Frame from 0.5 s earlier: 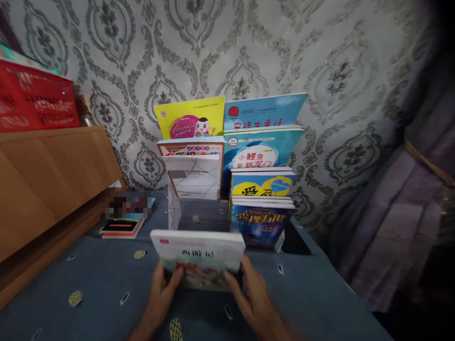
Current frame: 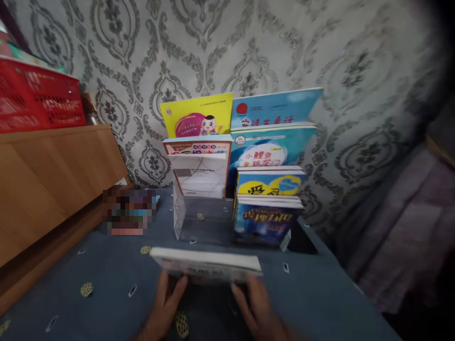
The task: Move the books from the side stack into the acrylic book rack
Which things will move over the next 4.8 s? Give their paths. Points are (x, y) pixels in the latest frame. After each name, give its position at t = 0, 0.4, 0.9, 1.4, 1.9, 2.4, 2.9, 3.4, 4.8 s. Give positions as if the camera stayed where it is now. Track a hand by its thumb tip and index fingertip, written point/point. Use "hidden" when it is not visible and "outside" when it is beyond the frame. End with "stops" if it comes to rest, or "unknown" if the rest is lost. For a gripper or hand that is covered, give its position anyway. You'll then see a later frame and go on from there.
white Journey to the West book bundle: (206, 276) (204, 265) (197, 229) (193, 172) (197, 165) (194, 164) (197, 161) (196, 168) (198, 170)
left hand: (182, 275)/(177, 261) (181, 275)/(176, 258) (173, 238)/(170, 226) (171, 184)/(164, 177) (179, 172)/(170, 159) (179, 171)/(172, 163) (179, 170)/(175, 170) (178, 174)/(176, 171) (175, 162)/(176, 161)

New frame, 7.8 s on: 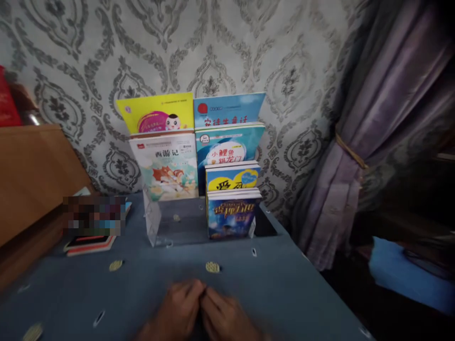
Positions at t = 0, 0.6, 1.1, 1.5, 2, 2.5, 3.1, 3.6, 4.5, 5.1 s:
red and black folk culture book: (83, 224) (83, 224) (90, 221) (91, 221) (85, 244) (79, 277) (88, 313) outside (200, 337) (200, 319)
left hand: (198, 297)/(210, 294) (108, 244)/(110, 239) (119, 219)/(108, 217) (118, 222)/(109, 221) (108, 246)/(105, 239) (95, 287)/(99, 271) (109, 326)/(113, 304) outside (183, 285)/(192, 271) (181, 281)/(190, 268)
right hand: (203, 308)/(193, 297) (201, 320)/(190, 319) (204, 314)/(190, 313) (202, 314)/(192, 315) (200, 314)/(190, 314) (199, 315)/(190, 313) (200, 315)/(189, 314) (200, 315)/(187, 296) (205, 303)/(194, 298) (206, 295)/(195, 285)

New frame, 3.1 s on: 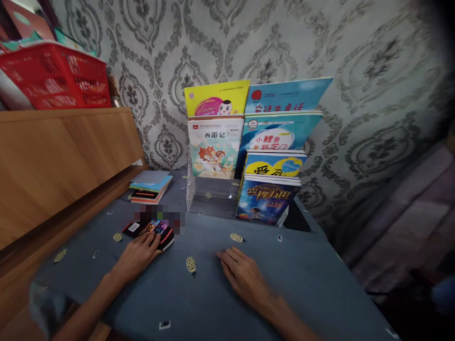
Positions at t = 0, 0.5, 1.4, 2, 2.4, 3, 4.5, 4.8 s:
red and black folk culture book: (151, 232) (203, 259) (224, 269) (224, 261) stops
left hand: (159, 247)/(160, 237) (223, 299)/(215, 276) (212, 240)/(220, 233) (211, 236)/(218, 231) (211, 236)/(219, 231) (246, 119)/(245, 112) (247, 117)/(244, 118) (247, 117)/(245, 118)
right hand: (224, 260)/(215, 258) (226, 256)/(217, 243) (229, 255)/(221, 249) (230, 252)/(221, 243) stops

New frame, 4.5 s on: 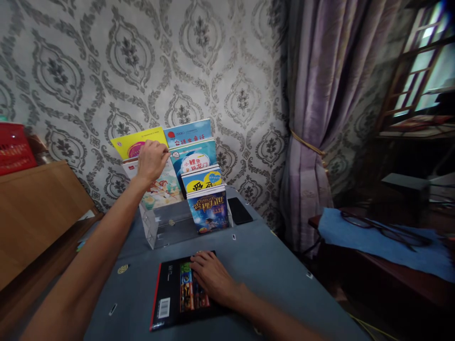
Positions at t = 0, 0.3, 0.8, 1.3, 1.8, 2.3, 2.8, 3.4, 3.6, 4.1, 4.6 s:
red and black folk culture book: (188, 288) (188, 288) (188, 288) (188, 288) (188, 288) (188, 288) (188, 288) (188, 288) (188, 288) (188, 286) (185, 299)
left hand: (169, 153)/(168, 154) (169, 153)/(168, 154) (166, 163)/(170, 159) (165, 164)/(171, 159) (161, 162)/(171, 149) (161, 161)/(171, 152) (160, 160)/(169, 153) (187, 267)/(195, 259) (181, 274)/(191, 259) (173, 274)/(176, 264) (186, 271)/(193, 259)
right hand: (193, 272)/(188, 270) (193, 273)/(187, 270) (193, 272)/(188, 270) (193, 272)/(188, 271) (193, 272)/(188, 271) (193, 272)/(188, 271) (193, 272)/(187, 271) (192, 272)/(187, 269) (194, 271)/(187, 268) (200, 269)/(193, 265) (208, 293)/(203, 289)

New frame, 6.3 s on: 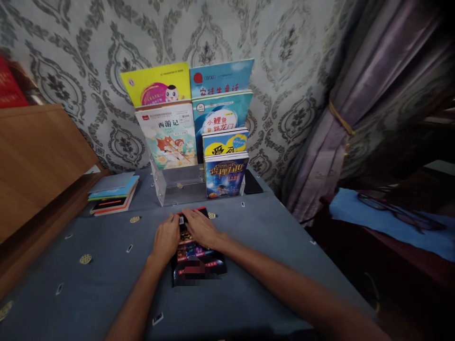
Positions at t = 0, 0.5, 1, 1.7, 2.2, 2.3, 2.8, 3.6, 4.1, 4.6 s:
red and black folk culture book: (195, 245) (195, 246) (195, 244) (196, 234) stops
left hand: (175, 223)/(180, 223) (181, 222)/(184, 220) (209, 275)/(211, 246) (205, 232)/(208, 223) (205, 222)/(214, 218) (206, 227)/(216, 223) (208, 255)/(228, 256) (172, 211)/(179, 198) (172, 210)/(179, 201) (173, 210)/(180, 204)
right hand: (188, 224)/(180, 213) (207, 216)/(196, 207) (207, 218)/(196, 210) (216, 209)/(204, 202) (215, 209)/(204, 201) (215, 209)/(204, 201) (215, 210)/(204, 201) (187, 220)/(178, 218) (181, 253)/(170, 252) (193, 292)/(176, 277)

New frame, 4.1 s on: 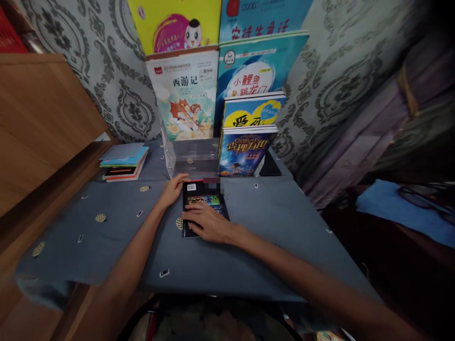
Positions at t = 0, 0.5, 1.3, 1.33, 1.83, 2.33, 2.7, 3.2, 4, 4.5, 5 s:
red and black folk culture book: (205, 207) (207, 208) (209, 209) (208, 208) (210, 238) (214, 252) (207, 231) (207, 204) (205, 208) stops
left hand: (182, 183)/(190, 175) (182, 184)/(190, 179) (182, 194)/(194, 186) (181, 196)/(194, 188) (175, 226)/(197, 214) (176, 242)/(198, 227) (190, 228)/(199, 219) (175, 183)/(191, 177) (194, 192)/(188, 185) (188, 197)/(192, 192) (189, 198)/(192, 191)
right hand: (189, 224)/(179, 222) (199, 258)/(184, 243) (237, 239)/(225, 224) (237, 239)/(225, 224) (240, 292)/(230, 273) (253, 306)/(241, 289) (244, 256)/(230, 235) (231, 188)/(211, 191) (223, 188)/(218, 187) (226, 193)/(219, 185) (227, 195)/(219, 189)

